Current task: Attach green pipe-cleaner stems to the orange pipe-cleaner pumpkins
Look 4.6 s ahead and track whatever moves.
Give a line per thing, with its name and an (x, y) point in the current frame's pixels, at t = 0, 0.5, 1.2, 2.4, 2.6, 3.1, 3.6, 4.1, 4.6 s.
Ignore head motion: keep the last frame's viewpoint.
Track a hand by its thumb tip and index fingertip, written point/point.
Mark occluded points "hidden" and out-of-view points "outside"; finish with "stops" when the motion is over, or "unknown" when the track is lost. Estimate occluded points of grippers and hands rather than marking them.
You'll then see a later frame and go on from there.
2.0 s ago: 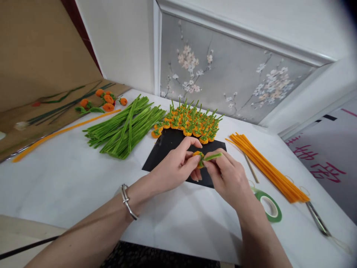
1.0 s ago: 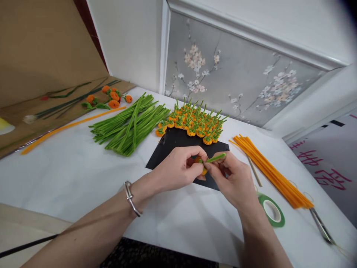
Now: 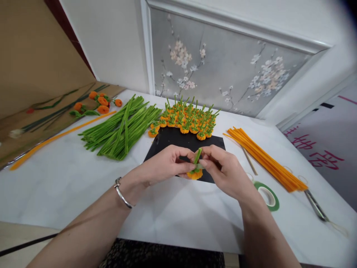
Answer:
orange pipe-cleaner pumpkin with green stem: (195, 170) (195, 172) (197, 166) (194, 163) (196, 170) (196, 173) (197, 187) (196, 159) (197, 161)
left hand: (201, 168)/(198, 171) (201, 173)/(194, 174) (195, 162)/(193, 169) (198, 160)/(198, 165) (199, 166)/(201, 171) (199, 172)/(194, 173) (200, 175)/(198, 161) (204, 165)/(206, 161) (209, 178)/(204, 151)
right hand: (202, 162)/(198, 161) (202, 162)/(197, 164) (206, 160)/(204, 164) (207, 161)/(202, 161) (204, 164)/(200, 162) (204, 164)/(198, 165) (202, 176)/(202, 181) (208, 158)/(208, 163) (207, 159)/(207, 165)

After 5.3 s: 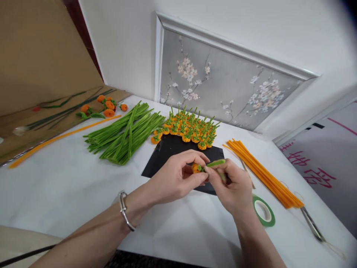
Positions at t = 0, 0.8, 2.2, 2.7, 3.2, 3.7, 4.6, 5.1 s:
orange pipe-cleaner pumpkin with green stem: (200, 169) (203, 182) (205, 171) (200, 168) (197, 169) (197, 184) (194, 158) (194, 142)
left hand: (208, 177)/(210, 175) (204, 180)/(209, 185) (216, 190)/(210, 168) (209, 180)/(209, 162) (202, 174)/(205, 176) (200, 183)/(202, 183) (204, 151)/(201, 152) (201, 148)/(201, 140)
right hand: (208, 169)/(211, 174) (208, 178)/(203, 174) (213, 167)/(212, 170) (209, 169)/(208, 172) (206, 171)/(206, 174) (208, 177)/(201, 180) (203, 154)/(204, 158) (202, 140)/(204, 147)

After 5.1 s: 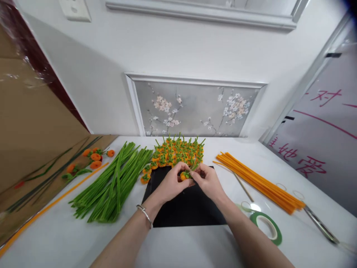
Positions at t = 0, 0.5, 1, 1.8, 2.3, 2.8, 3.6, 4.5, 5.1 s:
orange pipe-cleaner pumpkin with green stem: (185, 176) (187, 183) (188, 184) (185, 186) (189, 181) (191, 187) (192, 192) (189, 181) (190, 191)
left hand: (192, 181)/(190, 172) (191, 180)/(191, 182) (192, 181)/(191, 179) (190, 180)/(189, 185) (193, 181)/(193, 182) (195, 183)/(193, 184) (196, 191)/(196, 191) (191, 182)/(194, 185) (198, 188)/(197, 189)
right hand: (191, 172)/(195, 177) (191, 178)/(194, 183) (191, 178)/(193, 184) (192, 179)/(190, 183) (194, 177)/(194, 181) (195, 179)/(194, 184) (195, 181)/(195, 187) (197, 179)/(196, 184) (197, 183)/(196, 187)

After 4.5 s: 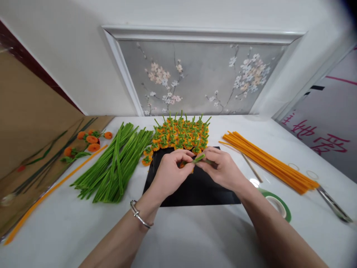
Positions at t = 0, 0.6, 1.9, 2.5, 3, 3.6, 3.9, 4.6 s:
orange pipe-cleaner pumpkin with green stem: (191, 164) (192, 176) (195, 171) (191, 166) (193, 183) (191, 170) (193, 183) (190, 188)
left hand: (193, 165)/(196, 168) (201, 173)/(199, 173) (200, 167)/(203, 164) (199, 165)/(201, 166) (201, 177)/(201, 181) (196, 170)/(201, 163) (196, 176)/(200, 168) (198, 187)/(199, 171)
right hand: (199, 162)/(199, 167) (200, 166)/(199, 171) (206, 163)/(202, 167) (205, 164)/(204, 167) (204, 168)/(202, 174) (203, 171)/(203, 174) (201, 173)/(199, 176) (196, 180)/(198, 183)

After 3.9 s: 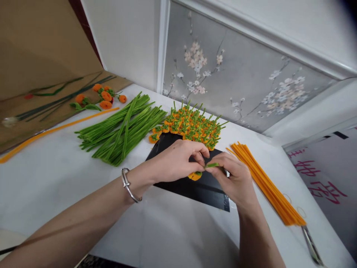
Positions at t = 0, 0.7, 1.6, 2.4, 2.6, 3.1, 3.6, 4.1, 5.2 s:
left hand: (203, 168)/(209, 162) (200, 179)/(205, 165) (203, 177)/(207, 160) (209, 174)/(209, 158) (207, 175)/(209, 157) (204, 173)/(212, 156) (205, 170)/(211, 155) (208, 174)/(211, 156) (207, 169)/(213, 153)
right hand: (208, 167)/(206, 170) (200, 172)/(200, 175) (201, 168)/(200, 171) (204, 164)/(203, 168) (204, 167)/(202, 169) (204, 167)/(199, 162) (205, 166)/(203, 170) (206, 166)/(203, 164) (207, 164)/(202, 160)

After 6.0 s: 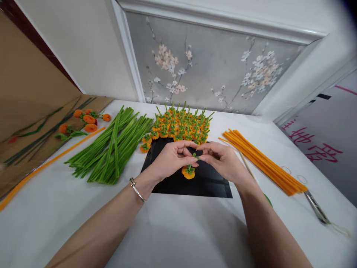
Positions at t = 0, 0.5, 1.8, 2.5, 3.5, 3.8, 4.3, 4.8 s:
orange pipe-cleaner pumpkin with green stem: (189, 170) (188, 172) (187, 171) (189, 169) (188, 167) (187, 166) (186, 165) (188, 160)
left hand: (201, 160)/(200, 149) (201, 159)/(200, 145) (200, 158)/(201, 144) (201, 158)/(199, 157) (196, 153)/(195, 160) (198, 152)/(199, 161) (199, 154)/(196, 159) (196, 150)/(199, 155)

